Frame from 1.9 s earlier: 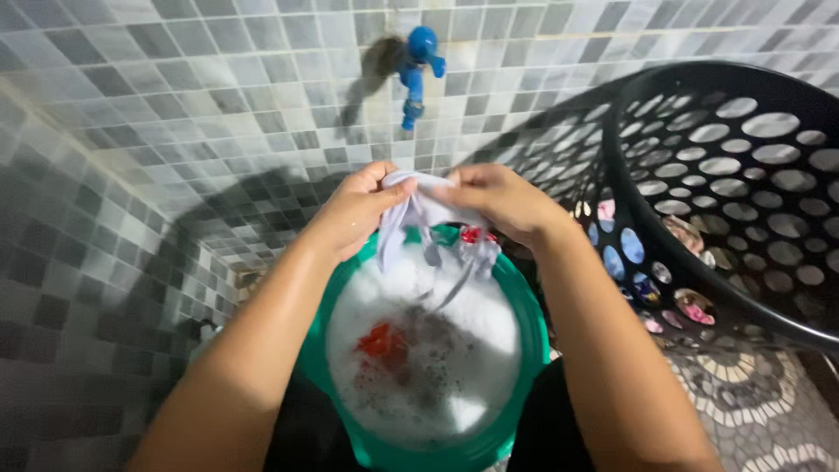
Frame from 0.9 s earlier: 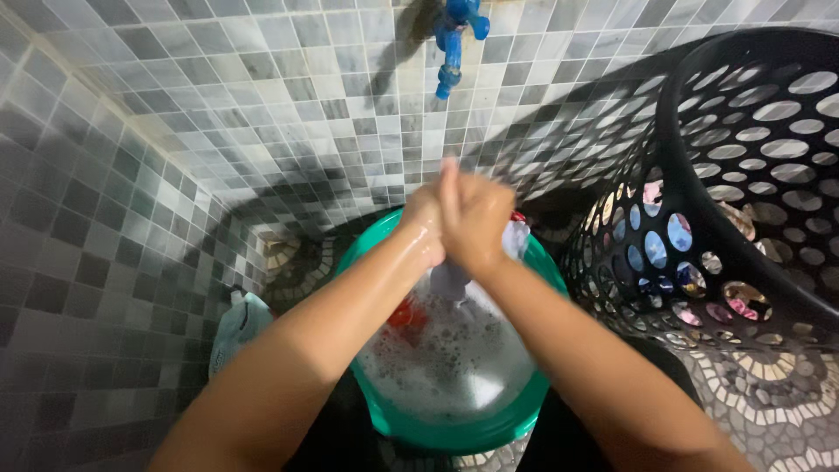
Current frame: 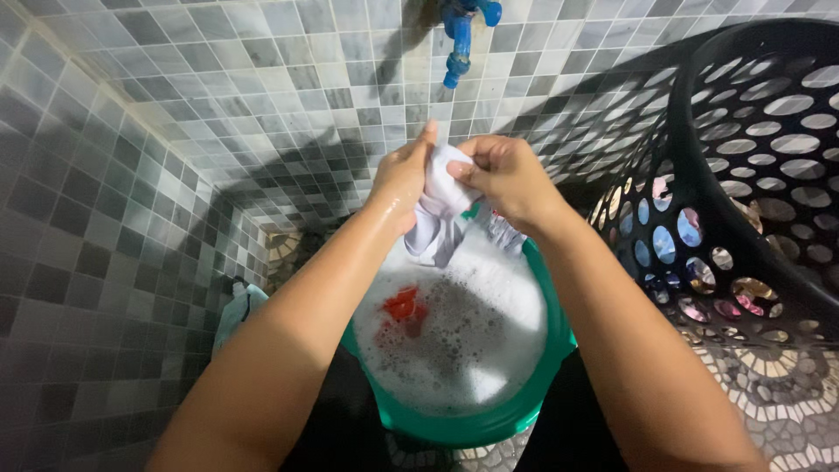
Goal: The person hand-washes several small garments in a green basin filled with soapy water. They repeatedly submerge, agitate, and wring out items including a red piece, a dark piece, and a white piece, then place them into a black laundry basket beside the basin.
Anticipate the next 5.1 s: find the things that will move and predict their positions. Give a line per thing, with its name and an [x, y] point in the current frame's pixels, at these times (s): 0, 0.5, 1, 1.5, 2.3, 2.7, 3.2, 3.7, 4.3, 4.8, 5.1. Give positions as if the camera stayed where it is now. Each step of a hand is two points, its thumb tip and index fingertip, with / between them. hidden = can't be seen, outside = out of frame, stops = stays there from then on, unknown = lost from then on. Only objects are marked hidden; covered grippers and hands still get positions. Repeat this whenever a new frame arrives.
small white garment with straps: [440, 203] [442, 193] [460, 263] [443, 269] [472, 223] [451, 194] [431, 200] [447, 221] [460, 243] [463, 200] [443, 185]
left hand: [431, 124]/[446, 143] [422, 126]/[440, 152] [466, 167]/[473, 180] [460, 166]/[469, 181] [491, 194]/[499, 204] [442, 147]/[461, 157] [403, 133]/[423, 152] [453, 166]/[467, 181] [493, 198]/[487, 212] [438, 201]/[441, 181] [424, 135]/[442, 152]
right hand: [451, 164]/[447, 165] [460, 141]/[476, 156] [457, 146]/[460, 187] [438, 174]/[437, 183] [498, 103]/[513, 151] [486, 145]/[462, 170] [416, 171]/[436, 193] [449, 155]/[457, 194] [474, 142]/[466, 159] [495, 185]/[497, 183] [441, 151]/[450, 165]

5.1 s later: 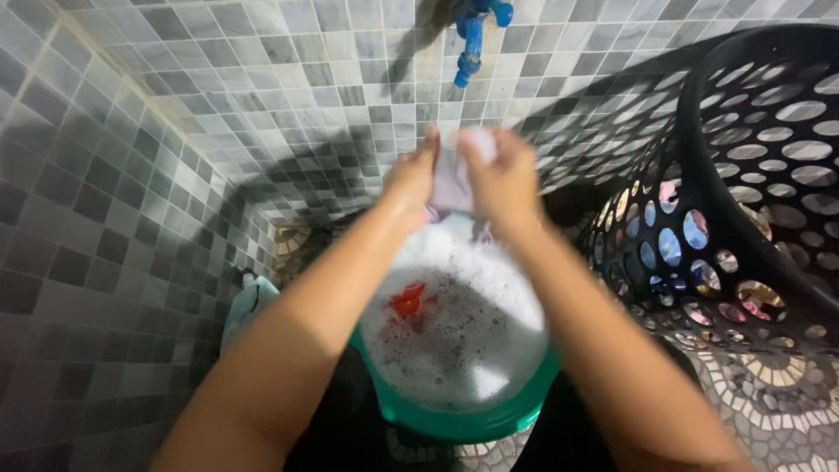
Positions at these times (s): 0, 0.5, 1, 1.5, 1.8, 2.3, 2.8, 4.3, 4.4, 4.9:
small white garment with straps: [455, 181] [451, 185] [467, 206] [479, 212] [480, 183] [474, 219] [463, 220] [452, 171] [464, 143] [472, 216]
left hand: [438, 131]/[455, 148] [469, 156]/[486, 171] [462, 148]/[476, 176] [483, 203]/[477, 194] [457, 170]/[464, 171] [471, 144]/[493, 168] [481, 188]/[464, 198] [459, 104]/[480, 122] [467, 115]/[485, 138] [485, 149]/[501, 165]
right hand: [455, 147]/[464, 161] [426, 180]/[437, 196] [480, 137]/[486, 158] [484, 204]/[480, 193] [502, 157]/[492, 159] [468, 135]/[476, 166] [476, 188]/[485, 189] [458, 114]/[460, 117] [439, 131]/[450, 137] [481, 118]/[483, 122]

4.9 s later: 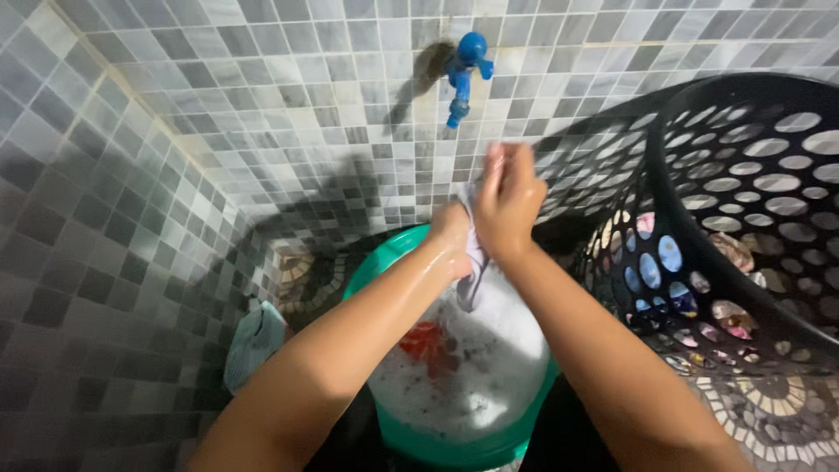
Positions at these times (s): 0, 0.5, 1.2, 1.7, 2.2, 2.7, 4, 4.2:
small white garment with straps: [472, 252] [467, 261] [442, 210] [439, 217] [468, 241] [458, 250] [485, 239] [465, 248]
left hand: [482, 187]/[497, 202] [487, 202]/[494, 218] [423, 159]/[432, 164] [445, 174]/[458, 189] [478, 205]/[483, 220] [485, 195]/[494, 211] [448, 186]/[460, 187] [471, 196]/[482, 201]
right hand: [477, 163]/[479, 167] [495, 164]/[490, 181] [482, 225]/[473, 220] [442, 203]/[454, 218] [469, 175]/[479, 211] [454, 200]/[464, 223] [516, 190]/[488, 198] [477, 236]/[455, 226]

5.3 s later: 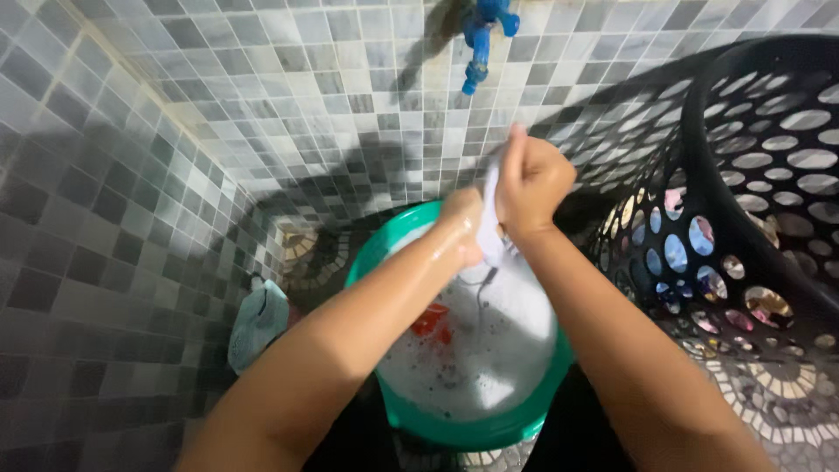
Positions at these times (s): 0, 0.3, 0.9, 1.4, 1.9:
small white garment with straps: [490, 223] [477, 210] [527, 207] [471, 209] [479, 211]
left hand: [494, 180]/[513, 186] [486, 165]/[502, 180] [491, 210]/[488, 208] [465, 149]/[468, 165] [481, 163]/[488, 180]
right hand: [501, 133]/[496, 172] [493, 130]/[498, 170] [542, 142]/[536, 164] [455, 180]/[470, 203] [478, 155]/[480, 177]

